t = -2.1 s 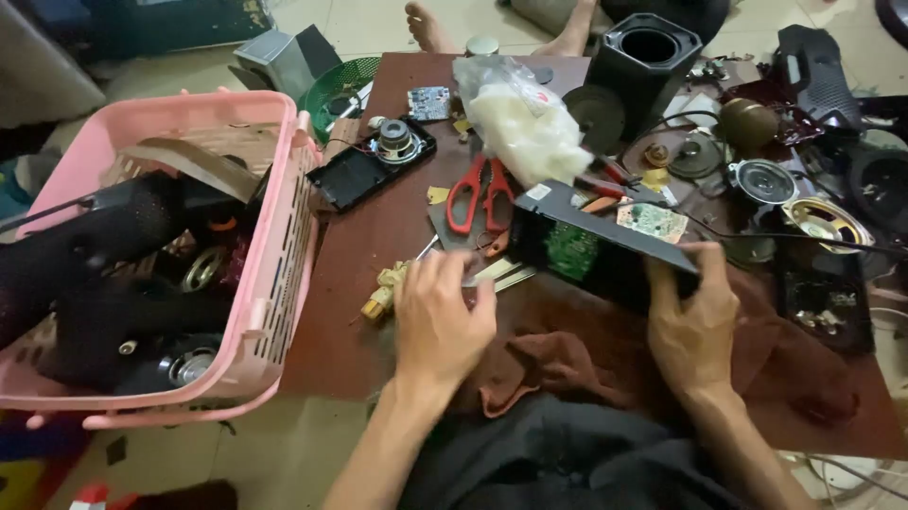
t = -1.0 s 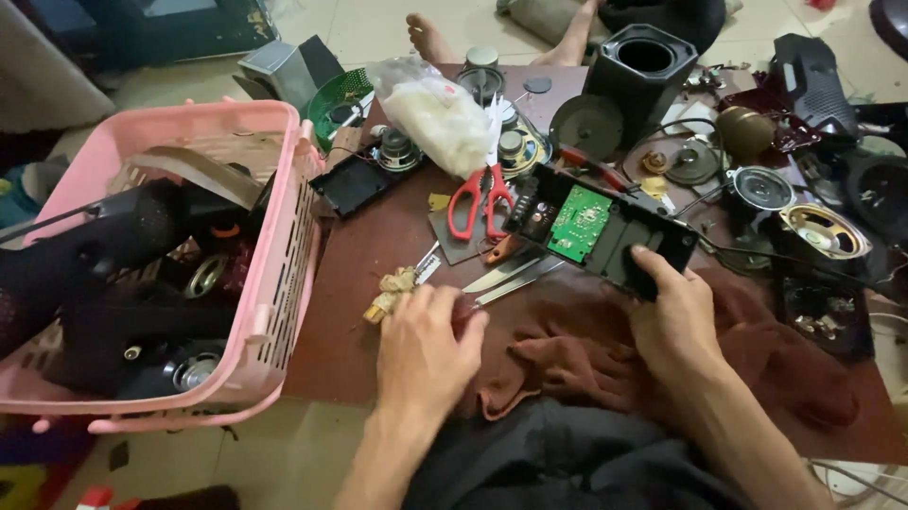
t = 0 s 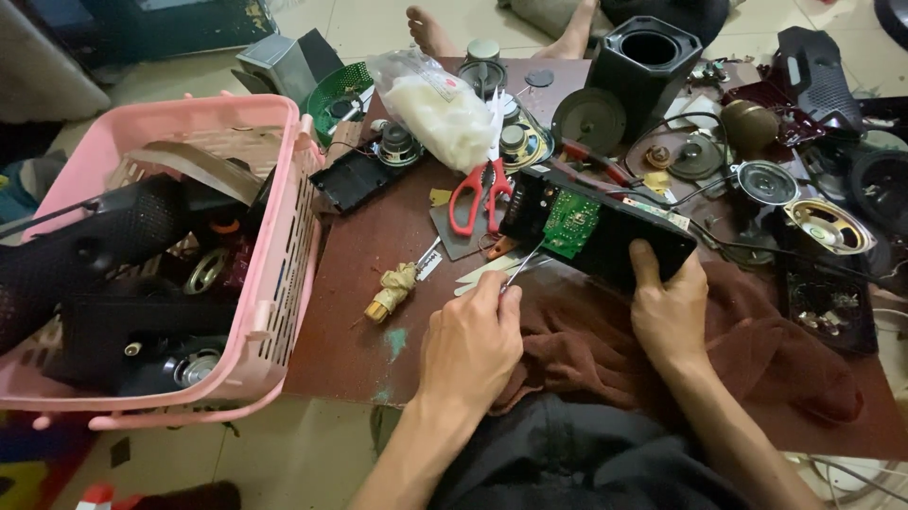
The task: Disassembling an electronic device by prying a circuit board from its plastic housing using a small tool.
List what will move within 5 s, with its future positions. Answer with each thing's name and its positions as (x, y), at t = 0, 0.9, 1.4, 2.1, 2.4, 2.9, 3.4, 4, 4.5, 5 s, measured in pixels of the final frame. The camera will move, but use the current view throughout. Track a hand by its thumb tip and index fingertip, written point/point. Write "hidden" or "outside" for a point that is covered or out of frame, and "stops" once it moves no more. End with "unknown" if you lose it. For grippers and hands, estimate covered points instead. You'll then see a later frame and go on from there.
red-handled screwdriver: (501, 290) (505, 306) (504, 295) (503, 292) (512, 295) (505, 298) (504, 300) (492, 311) (505, 302) (507, 290)
left hand: (515, 293)/(512, 285) (501, 286)/(522, 293) (496, 288)/(504, 317) (504, 292)/(475, 312) (508, 299)/(488, 334) (501, 299)/(479, 347) (495, 299)/(485, 345) (507, 309)/(483, 315) (504, 295)/(484, 342) (517, 292)/(494, 323)
right hand: (637, 238)/(643, 248) (623, 238)/(636, 244) (633, 253)/(637, 236) (631, 253)/(635, 241) (630, 253)/(639, 239) (631, 254)/(639, 238) (630, 253)/(637, 239) (628, 253)/(637, 242) (620, 246)/(638, 241) (619, 247)/(638, 246)

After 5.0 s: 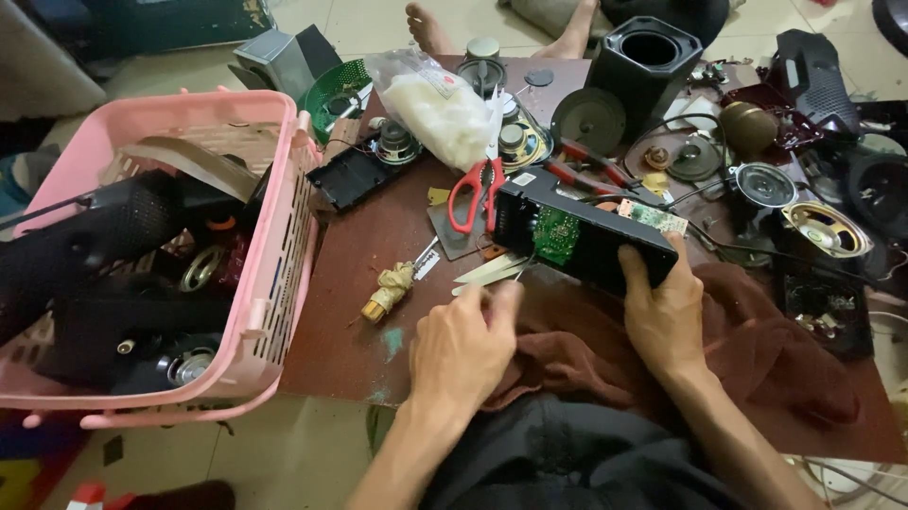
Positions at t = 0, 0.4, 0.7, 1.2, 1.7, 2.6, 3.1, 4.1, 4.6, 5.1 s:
black plastic housing with green circuit board: (585, 234) (584, 232) (584, 231) (586, 230) (588, 231) (585, 235) (585, 235) (594, 241) (595, 251) (608, 232)
red-handled screwdriver: (509, 288) (504, 292) (496, 295) (476, 318) (454, 313) stops
left hand: (518, 290)/(494, 321) (519, 288)/(493, 312) (499, 283)/(482, 329) (488, 317)/(464, 315) (542, 260)/(525, 256) (577, 300)/(571, 299) (593, 287)/(590, 289) (576, 250)/(549, 226) (583, 271)/(551, 241) (560, 252)/(501, 228)
right hand: (620, 246)/(639, 245) (620, 248)/(639, 242) (621, 246)/(640, 243) (626, 242)/(643, 248) (626, 242)/(646, 247) (587, 326)/(587, 289) (716, 273)/(728, 277) (663, 246)/(656, 237) (666, 250)/(655, 251) (689, 240)/(664, 267)

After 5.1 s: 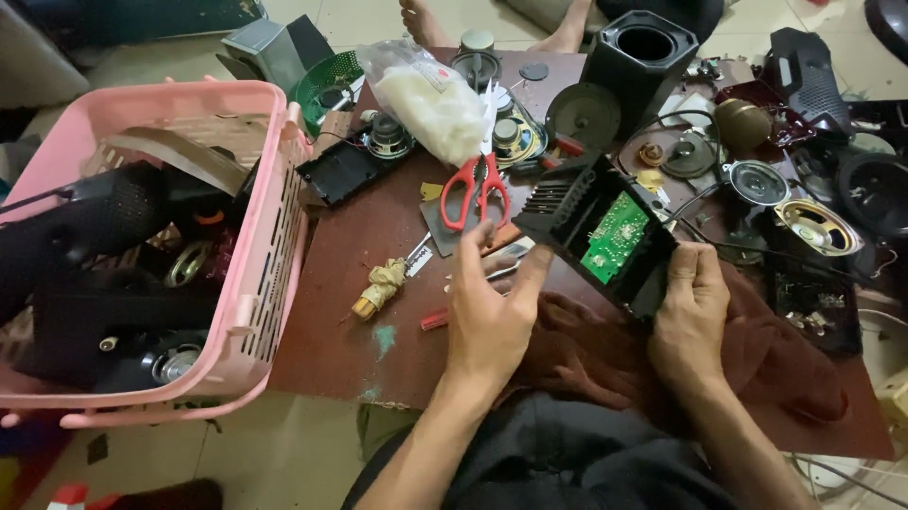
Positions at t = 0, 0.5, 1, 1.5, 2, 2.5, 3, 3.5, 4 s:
black plastic housing with green circuit board: (603, 234) (603, 239) (598, 241) (597, 242) (574, 263) (556, 241) (542, 236) (537, 236) (535, 241)
left hand: (554, 254)/(495, 228) (572, 270)/(529, 225) (574, 266)/(540, 227) (583, 268)/(547, 232) (507, 254)/(490, 238) (499, 276)/(491, 251) (518, 287)/(491, 240) (550, 280)/(497, 248) (549, 264)/(493, 241)
right hand: (684, 241)/(658, 268) (682, 244)/(658, 272) (678, 244)/(658, 279) (669, 240)/(649, 272) (646, 247)/(649, 235) (627, 218)/(663, 183) (532, 265)/(583, 230) (543, 273)/(581, 211) (540, 268)/(570, 220)

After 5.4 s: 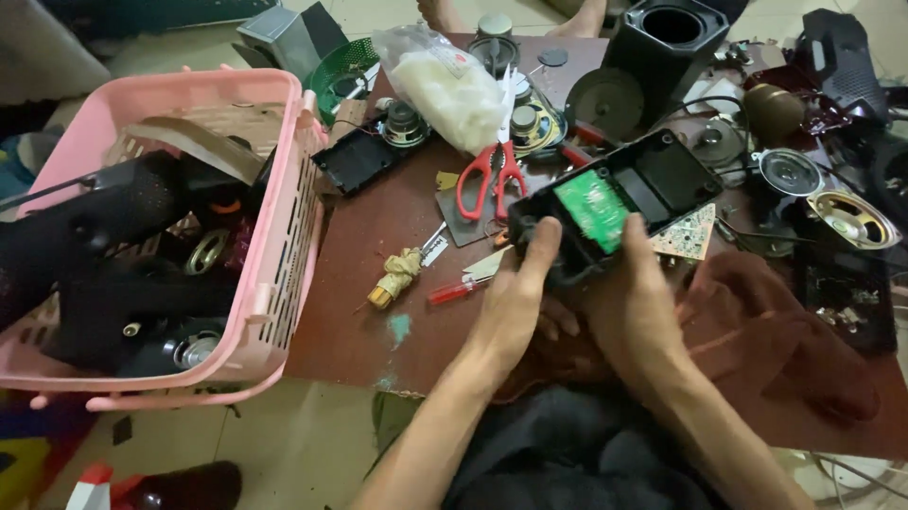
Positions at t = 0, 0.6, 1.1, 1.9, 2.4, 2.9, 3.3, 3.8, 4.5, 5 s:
black plastic housing with green circuit board: (613, 203) (642, 222) (714, 224) (705, 229) (700, 229) (687, 228) (648, 220) (652, 211) (648, 202) (638, 211)
red-handled screwdriver: (454, 292) (482, 304) (481, 302) (470, 343) stops
flat metal pry tool: hidden hidden (576, 189) (576, 189) (576, 189) (576, 189) (576, 189) (572, 243) (571, 262) (569, 261)
wooden-handled knife: (485, 264) (485, 264) (485, 264) (600, 240) (596, 255) (519, 285) stops
orange-handled scraper: (531, 219) (531, 219) (531, 219) (600, 207) (608, 208) (580, 229) stops
left hand: (561, 222)/(554, 252) (491, 310)/(485, 298) (493, 294)/(492, 285) (580, 238)/(555, 227) (572, 221)/(560, 182) (547, 246)/(531, 239) (541, 250)/(522, 247) (567, 264)/(512, 270) (548, 282)/(549, 298) (549, 272)/(555, 291)
right hand: (637, 213)/(574, 213) (681, 198)/(644, 209) (776, 236)/(716, 215) (765, 205)/(699, 223) (756, 211)/(700, 230) (710, 219)/(675, 219) (692, 223)/(646, 219) (697, 230)/(653, 214) (671, 197)/(688, 205) (655, 235)/(646, 219)

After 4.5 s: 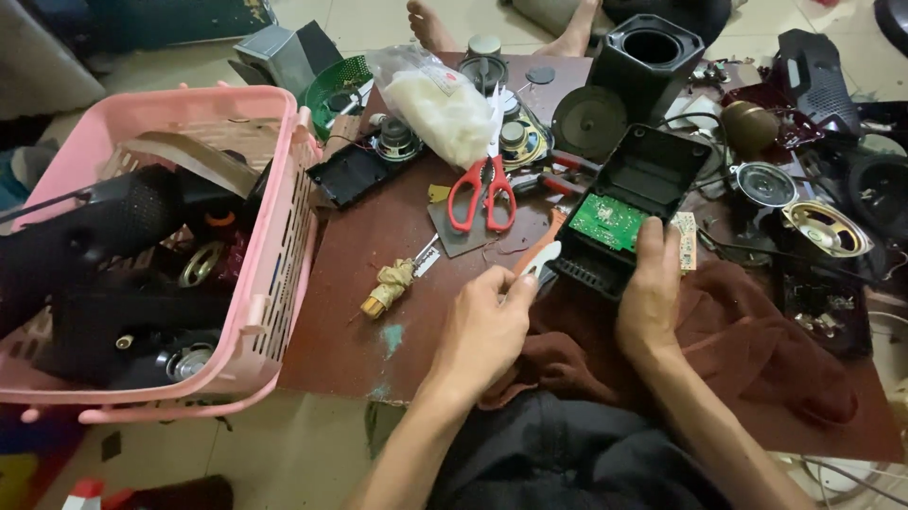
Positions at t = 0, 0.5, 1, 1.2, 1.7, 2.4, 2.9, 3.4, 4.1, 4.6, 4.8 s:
black plastic housing with green circuit board: (627, 210) (617, 218) (623, 218) (621, 217) (624, 214) (619, 213) (634, 222) stops
flat metal pry tool: (541, 261) (541, 260) (552, 245) (555, 243) (556, 244) (580, 264) (604, 272) (601, 291) (597, 281) stops
left hand: (532, 286)/(534, 302) (533, 276)/(539, 295) (538, 255)/(539, 280) (544, 258)/(548, 283) (544, 260)/(551, 289) (560, 269)/(577, 293) (580, 296)/(588, 320) (580, 305)/(582, 338) (583, 300)/(570, 330) (574, 290)/(592, 323) (568, 288)/(592, 319)
right hand: (647, 205)/(665, 212) (633, 241)/(625, 225) (626, 223)/(648, 221) (636, 214)/(663, 221) (655, 235)/(632, 233) (648, 241)/(626, 241) (667, 212)/(657, 231) (681, 240)/(667, 231) (684, 233)/(667, 237) stops

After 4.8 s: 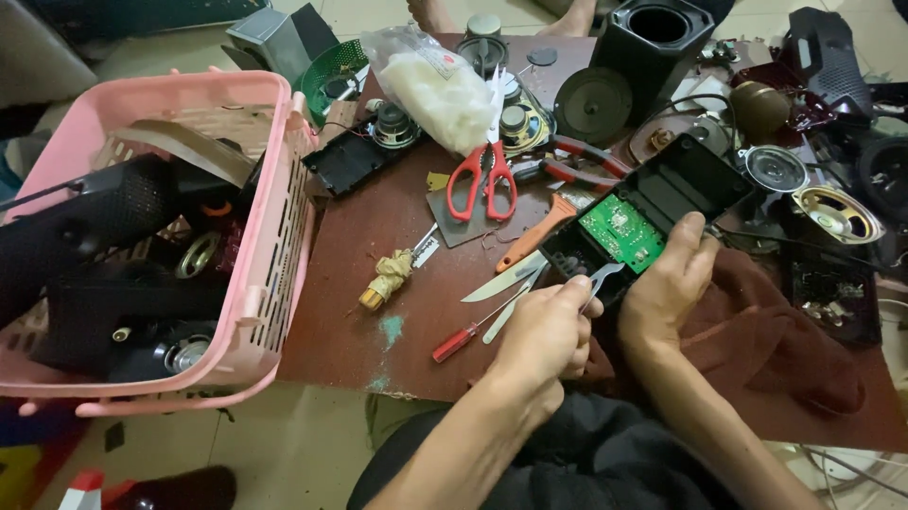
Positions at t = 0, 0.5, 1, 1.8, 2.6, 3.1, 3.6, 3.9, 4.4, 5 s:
black plastic housing with green circuit board: (644, 217) (645, 188) (638, 186) (603, 232) (612, 212) (614, 216) (603, 210) (612, 218) (600, 227) (582, 223)
flat metal pry tool: (603, 278) (565, 232) (551, 229) (557, 271) (564, 265) (573, 274) (575, 292) (529, 233) (526, 260) (526, 255)
left hand: (573, 280)/(598, 311) (560, 261)/(573, 277) (543, 260)/(558, 276) (544, 275)/(562, 311) (546, 278)/(562, 297) (557, 279)/(582, 299) (555, 296)/(589, 308) (510, 258)/(521, 271) (515, 270)/(513, 272) (515, 268)/(521, 278)
right hand: (698, 225)/(670, 231) (684, 211)/(672, 215) (675, 212)/(663, 215) (618, 227)/(618, 227) (621, 210)/(620, 222) (617, 211)/(616, 222) (628, 213)/(648, 208) (650, 177)/(640, 190) (631, 177)/(634, 187) (605, 187)/(608, 177)

